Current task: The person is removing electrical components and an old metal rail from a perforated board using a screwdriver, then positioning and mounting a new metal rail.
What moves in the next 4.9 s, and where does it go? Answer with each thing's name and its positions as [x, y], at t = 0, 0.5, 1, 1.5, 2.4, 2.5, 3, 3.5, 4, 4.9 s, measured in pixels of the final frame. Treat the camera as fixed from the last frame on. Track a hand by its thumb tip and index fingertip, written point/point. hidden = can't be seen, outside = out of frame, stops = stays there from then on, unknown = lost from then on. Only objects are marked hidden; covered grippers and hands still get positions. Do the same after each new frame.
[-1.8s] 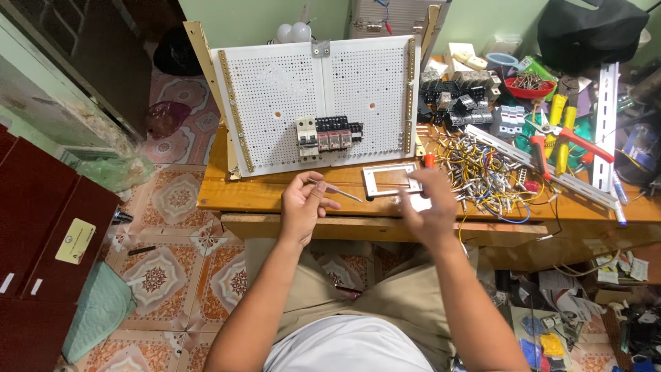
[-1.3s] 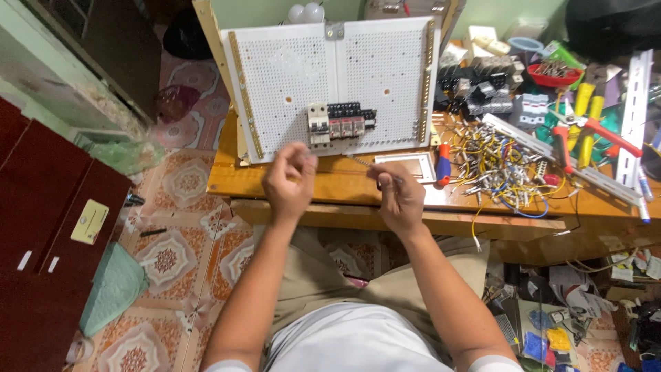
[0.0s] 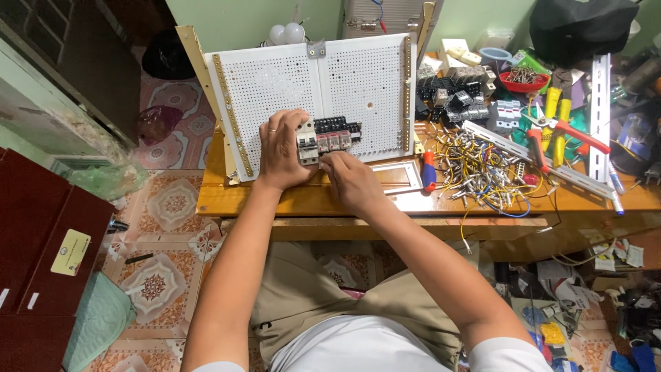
metal screwdriver shaft: [322, 161] [326, 163] [331, 165] [336, 163] [331, 160] [337, 160] [334, 159] [334, 160] [331, 151] [349, 160]
right hand: [322, 167]/[323, 161] [324, 155]/[327, 156] [338, 179]/[333, 172] [342, 178]/[338, 170] [339, 171]/[335, 166] [343, 172]/[338, 166] [340, 176]/[337, 168] [339, 178]/[336, 169] [336, 153]/[337, 154] [357, 173]/[350, 168]

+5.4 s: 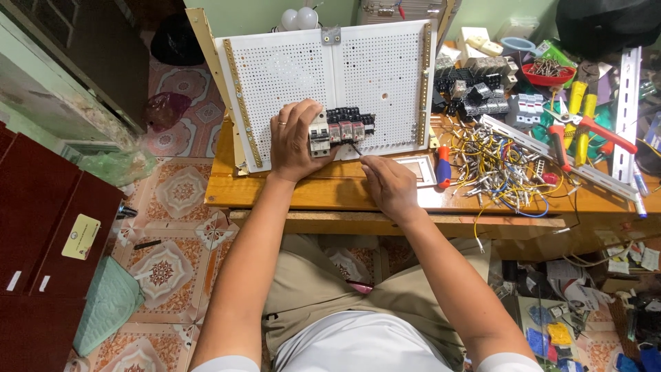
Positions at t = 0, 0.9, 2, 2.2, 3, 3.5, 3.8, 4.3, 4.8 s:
metal screwdriver shaft: [357, 152] [356, 144] [359, 151] [357, 150] [355, 138] hidden hidden hidden hidden
bunch of relays in black sockets: [345, 125] [345, 125] [345, 125] [345, 125] [345, 125] [345, 125] [345, 125] [346, 123] [343, 101]
right hand: [364, 166]/[360, 161] [362, 147]/[360, 146] [365, 161]/[360, 157] [361, 162]/[359, 158] [360, 141]/[361, 140] [392, 141]/[383, 155] [353, 150]/[355, 120] [339, 140]/[340, 119] [340, 116]/[341, 100]

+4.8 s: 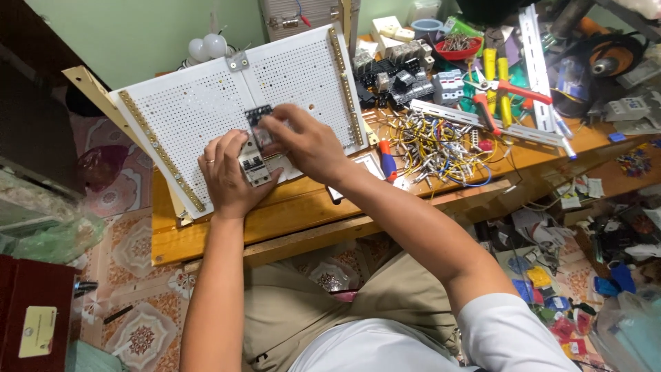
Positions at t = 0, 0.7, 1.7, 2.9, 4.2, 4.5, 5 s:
metal screwdriver shaft: hidden hidden hidden hidden [235, 212] [247, 209] [267, 204]
white circuit breaker: [253, 164] [253, 164] [253, 164] [253, 164] [253, 164] [211, 190] [215, 180]
bunch of relays in black sockets: [264, 126] [458, 130] [506, 93] [367, 113] [367, 119] stops
left hand: [280, 168]/[247, 136] [281, 165]/[245, 133] [257, 177]/[221, 150] [254, 178]/[206, 152] [218, 202]/[189, 165] [238, 215]/[199, 164] [245, 196]/[189, 155]
right hand: [268, 142]/[263, 125] [497, 126]/[473, 120] [522, 92]/[520, 80] [364, 119]/[365, 87] [242, 225]/[237, 217] [232, 215]/[229, 208] [284, 202]/[274, 206]

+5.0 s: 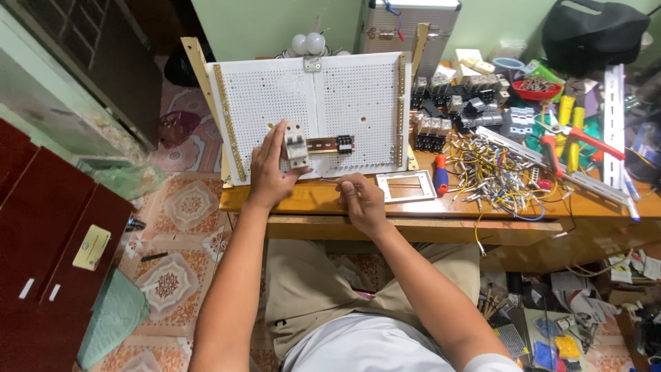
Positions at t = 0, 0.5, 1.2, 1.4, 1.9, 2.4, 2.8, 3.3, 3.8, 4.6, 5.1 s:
metal screwdriver shaft: [330, 181] hidden hidden hidden hidden hidden [357, 168] [355, 164] stops
white circuit breaker: [296, 147] [309, 162] [475, 142] [558, 108] [548, 113] [549, 120] stops
left hand: [313, 169]/[283, 121] [324, 179]/[301, 140] [346, 182]/[308, 138] [249, 151]/[192, 144] [255, 164]/[210, 150] [267, 158]/[243, 146] [341, 161]/[349, 134] [343, 157]/[348, 135] stops
right hand: [346, 182]/[336, 184] [387, 172]/[365, 186] [476, 156]/[494, 139] [559, 117]/[566, 101] [532, 116]/[557, 106] [494, 148]/[471, 165] [373, 185]/[364, 171] [358, 172]/[360, 170] [354, 170]/[351, 167] [355, 163]/[353, 157] [358, 175]/[354, 169]

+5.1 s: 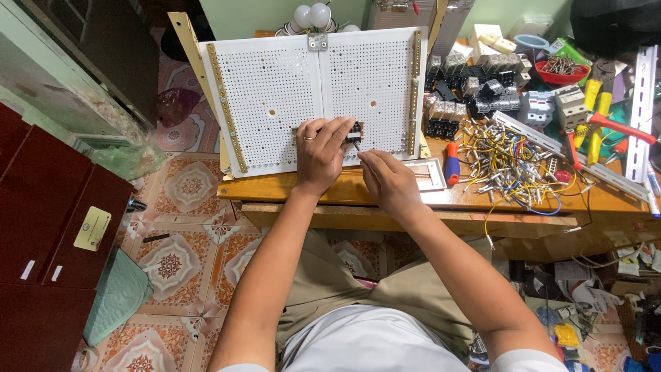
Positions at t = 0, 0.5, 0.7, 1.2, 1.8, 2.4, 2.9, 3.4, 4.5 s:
small black terminal block: [354, 132] [354, 132] [354, 132] [355, 132] [356, 131] [442, 87] [518, 90] hidden hidden
left hand: [348, 139]/[355, 120] [347, 140]/[355, 120] [345, 139]/[353, 119] [349, 137]/[353, 116] [355, 144]/[349, 116] [360, 146]/[352, 119] [353, 138]/[349, 118] [353, 138]/[351, 120] [322, 143]/[310, 128]
right hand: [363, 163]/[358, 156] [361, 158]/[357, 152] [358, 149]/[356, 147] [354, 126]/[360, 138] [360, 154]/[359, 121] [443, 95]/[441, 72] [512, 100]/[511, 82] [533, 81]/[539, 69] [467, 223]/[449, 227]

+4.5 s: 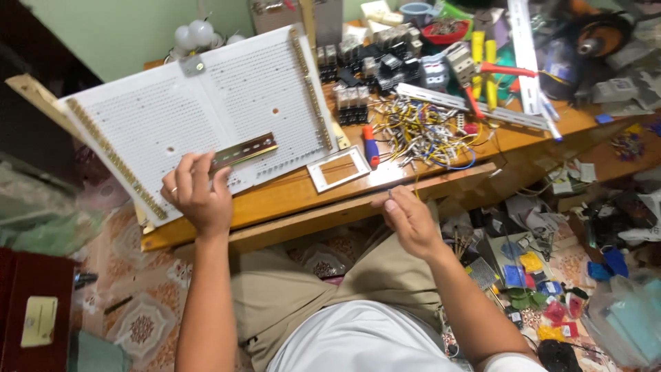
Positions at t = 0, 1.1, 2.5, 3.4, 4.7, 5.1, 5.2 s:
metal screwdriver shaft: hidden [435, 190] [333, 195] [341, 219] [260, 157] [266, 154] [266, 153]
blue and orange screwdriver handle: [371, 147] [370, 168] [294, 213] [319, 232] [235, 185] stops
left hand: [230, 166]/[212, 155] [373, 188]/[378, 142] [314, 212]/[318, 189] [335, 230]/[344, 213] [244, 181]/[252, 167] stops
right hand: [390, 201]/[377, 209] [450, 187]/[434, 185] [343, 198]/[333, 188] [344, 224]/[348, 216] unknown

